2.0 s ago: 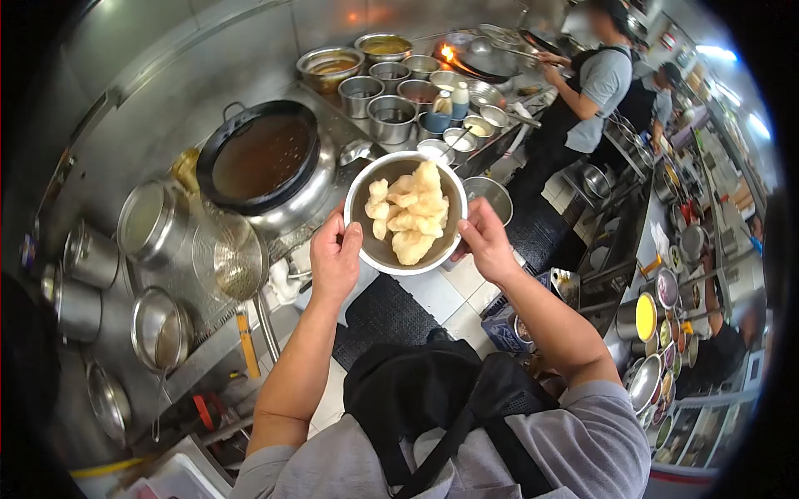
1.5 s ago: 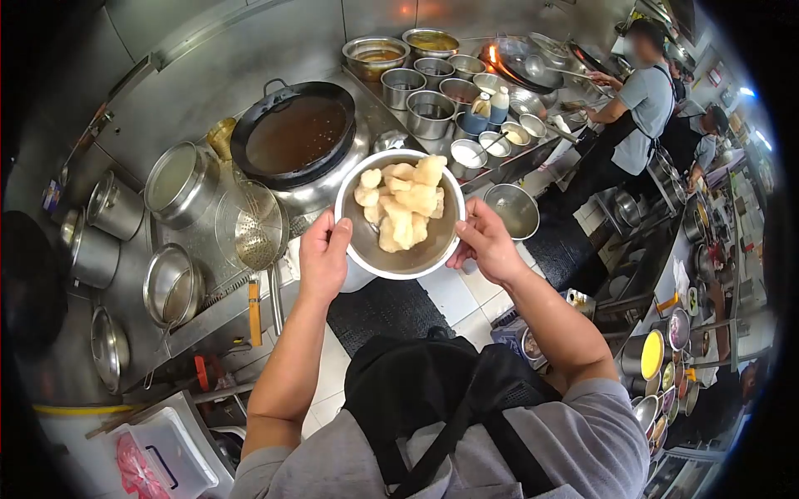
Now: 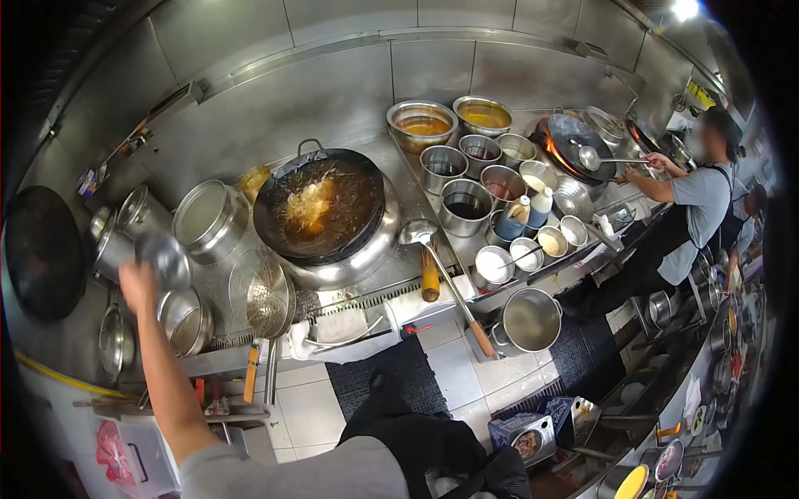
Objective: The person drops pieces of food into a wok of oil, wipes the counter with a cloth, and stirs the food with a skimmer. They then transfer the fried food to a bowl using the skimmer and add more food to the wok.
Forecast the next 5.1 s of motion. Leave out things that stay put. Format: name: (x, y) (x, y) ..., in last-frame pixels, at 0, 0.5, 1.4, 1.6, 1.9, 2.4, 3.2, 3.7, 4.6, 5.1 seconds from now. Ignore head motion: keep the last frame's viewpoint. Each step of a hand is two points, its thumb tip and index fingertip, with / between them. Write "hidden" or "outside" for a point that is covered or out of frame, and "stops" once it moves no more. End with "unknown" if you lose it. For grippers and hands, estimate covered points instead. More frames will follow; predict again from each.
small steel bowl: (162, 261) (305, 405) outside outside outside hidden hidden hidden hidden hidden
white cloth towel: (362, 349) (362, 349) (362, 349) (362, 349) (362, 349) (362, 349) (362, 349) (362, 349) (360, 374) (362, 383)
left hand: (147, 261)/(141, 263) (272, 398)/(271, 401) (472, 496)/(464, 495) outside outside outside (305, 410)/(308, 409) (320, 389)/(310, 370) (361, 451)/(371, 437) (351, 408)/(361, 400)
right hand: (501, 453)/(501, 454) (530, 431)/(530, 425) outside outside outside unknown

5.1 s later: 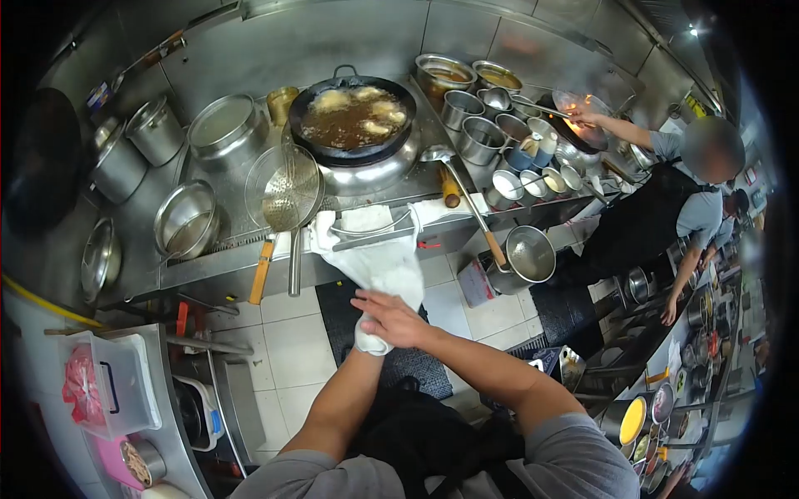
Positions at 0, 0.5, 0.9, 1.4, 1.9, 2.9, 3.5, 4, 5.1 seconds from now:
battered food pieces: (357, 110) (357, 110) (357, 110) (357, 110) (357, 110) (357, 110) (357, 110) (357, 110) (341, 102)
white cloth towel: (385, 277) (382, 273) (366, 266) stops
fine mesh skimmer with metal handle: (191, 228) (191, 228) (191, 228) (187, 223) (255, 84) (342, 117) (284, 39) (306, 32) (340, 106)
left hand: (378, 295)/(388, 288) (402, 288)/(400, 284) (208, 326)/(218, 331) (188, 262)/(185, 258) (291, 194)/(284, 175) (255, 300)/(248, 298) (268, 346)/(264, 342) (252, 333)/(250, 330) (301, 271)/(295, 273)
right hand: (365, 321)/(357, 299) (388, 297)/(388, 279) (433, 330)/(421, 312) (299, 257)/(290, 241) (299, 191)/(298, 179) (395, 135)/(388, 133) (306, 78)/(308, 62) (351, 77)/(343, 59) (394, 127)/(387, 124)

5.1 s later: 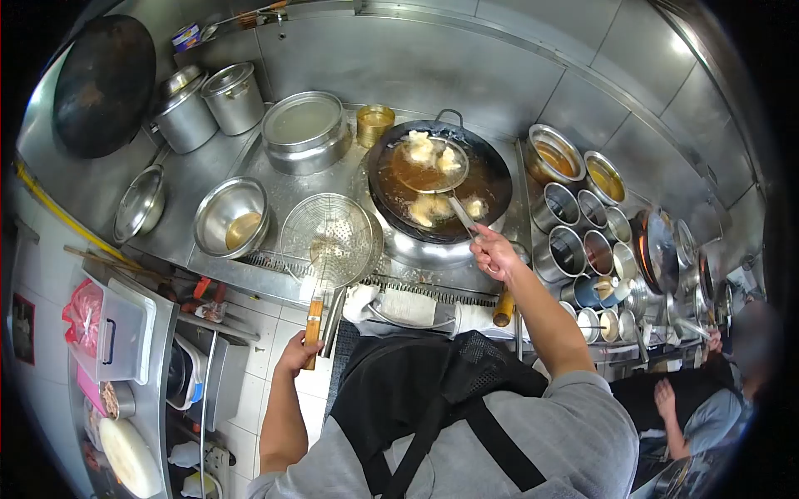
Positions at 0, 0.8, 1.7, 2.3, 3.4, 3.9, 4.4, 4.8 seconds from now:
battered food pieces: (432, 168) (433, 177) (433, 177) (435, 179) (448, 158) stops
fine mesh skimmer with metal handle: (431, 165) (462, 145) (514, 142) (475, 183) (417, 125) (506, 126) (495, 140) (473, 120)
wire spider strainer with wooden handle: (325, 241) (336, 244) (323, 233) (331, 221) stops
left hand: (322, 341)/(317, 334) (325, 333)/(335, 325) (308, 315)/(311, 317) (279, 330)/(280, 326) (282, 368)/(282, 366) (297, 363)/(296, 359) (297, 386)/(295, 383) (297, 401)/(294, 398)
right hand: (477, 237)/(471, 225) (486, 230)/(488, 212) (544, 240)/(545, 216) (513, 269)/(506, 252) (490, 238)/(483, 208) (540, 225)/(540, 199) (521, 223)/(522, 205) (514, 211)/(512, 194)

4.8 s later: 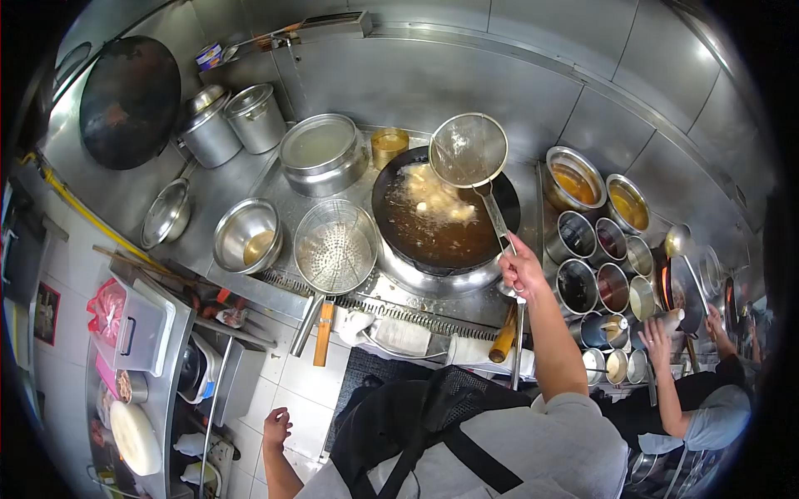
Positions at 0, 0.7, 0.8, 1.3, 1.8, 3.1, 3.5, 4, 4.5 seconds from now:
battered food pieces: (434, 196) (434, 196) (434, 196) (434, 196) (434, 196) (434, 196) (434, 196) (434, 196) (413, 225)
fine mesh skimmer with metal handle: (468, 151) (359, 124) (353, 112) (480, 109) (496, 192) (426, 176) (482, 173) (485, 235) (441, 238)
left hand: (288, 411)/(287, 407) (301, 476)/(302, 474) (298, 468)/(299, 465) (291, 417)/(294, 416) (305, 387)/(307, 384) (324, 426)/(325, 423) (304, 418)/(307, 417) (310, 421)/(313, 420) (315, 420)/(318, 417)
right hand: (508, 249)/(510, 230) (381, 169)/(380, 158) (383, 167)/(383, 149) (516, 224)/(519, 201) (521, 288)/(527, 267) (505, 281)/(497, 254) (524, 280)/(525, 250) (506, 330)/(513, 303) (457, 296)/(464, 289)

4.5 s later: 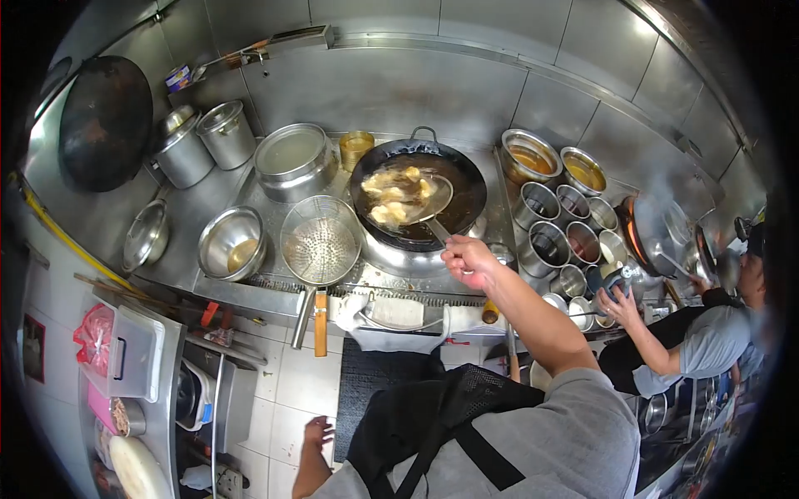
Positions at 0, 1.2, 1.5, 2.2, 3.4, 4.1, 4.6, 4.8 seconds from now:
battered food pieces: (397, 195) (394, 179) (401, 176) stops
fine mesh skimmer with metal handle: (424, 198) (438, 170) (438, 165) (416, 133) (453, 128) (378, 154) (471, 157) (484, 135)
left hand: (325, 416)/(326, 414) (316, 439)/(317, 437) (317, 444)/(317, 441) (307, 440)/(310, 438) (269, 434)/(275, 433) (256, 407)/(260, 408) (281, 416)/(285, 416) (275, 410)/(278, 409)
right hand: (447, 246)/(452, 240) (451, 230)/(457, 215) (454, 240)/(461, 221) (465, 219)/(456, 194) (472, 222)/(476, 196) (440, 238)/(434, 212) (503, 249)/(505, 231) (510, 242)/(513, 216)

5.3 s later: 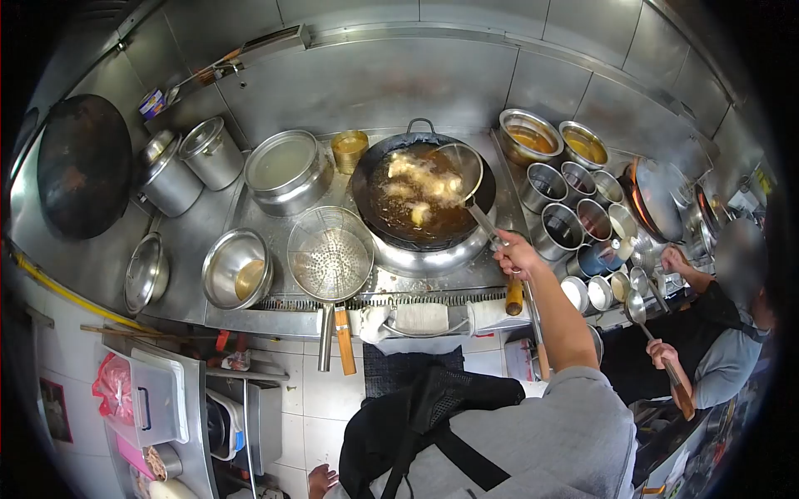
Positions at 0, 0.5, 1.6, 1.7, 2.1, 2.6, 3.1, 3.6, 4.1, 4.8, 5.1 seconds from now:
battered food pieces: (422, 183) (392, 182) (406, 208) (406, 208) (398, 211) (388, 189) (393, 195) stops
fine mesh skimmer with metal handle: (452, 173) (407, 160) (482, 173) (478, 179) (427, 208) (408, 164) (389, 127) (400, 142) (407, 123) (423, 157) (415, 127)
left hand: (325, 461)/(327, 458) (302, 446)/(304, 444) (318, 433)/(322, 431) (318, 435)/(321, 433) (313, 443)/(318, 442) (310, 451)/(317, 452) (315, 442)/(321, 441) (315, 440)/(319, 439) (312, 437)/(316, 437) (318, 446)/(322, 444) (320, 451)/(321, 448)
right hand: (499, 244)/(498, 227) (458, 237)/(457, 216) (538, 252)/(533, 227) (535, 255)/(530, 234) (483, 267)/(475, 257) (450, 243)/(450, 220) (460, 225)/(453, 195) (478, 251)/(470, 221) (470, 221)/(463, 191) (477, 234)/(474, 211) (475, 228)/(472, 202)

